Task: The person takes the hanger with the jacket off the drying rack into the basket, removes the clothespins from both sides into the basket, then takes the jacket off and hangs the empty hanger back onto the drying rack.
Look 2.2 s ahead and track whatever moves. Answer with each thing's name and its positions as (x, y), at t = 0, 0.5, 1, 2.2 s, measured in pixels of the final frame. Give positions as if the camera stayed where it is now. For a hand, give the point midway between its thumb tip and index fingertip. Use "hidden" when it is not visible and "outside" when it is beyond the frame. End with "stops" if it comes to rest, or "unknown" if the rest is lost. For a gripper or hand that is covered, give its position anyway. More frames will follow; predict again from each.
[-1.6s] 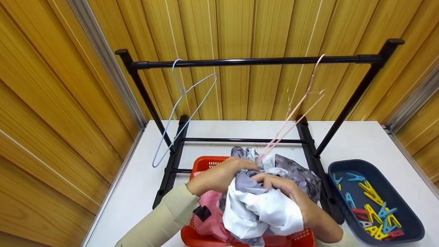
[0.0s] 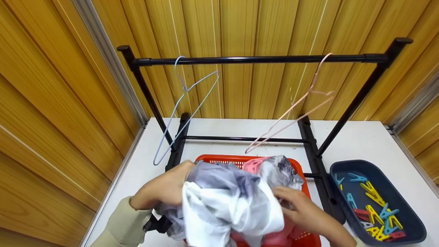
grey and white jacket: (230, 199) (250, 191) (253, 196) (252, 201)
left hand: (206, 194) (238, 176) (254, 178) (247, 190)
right hand: (275, 204) (271, 218) (275, 209) (272, 206)

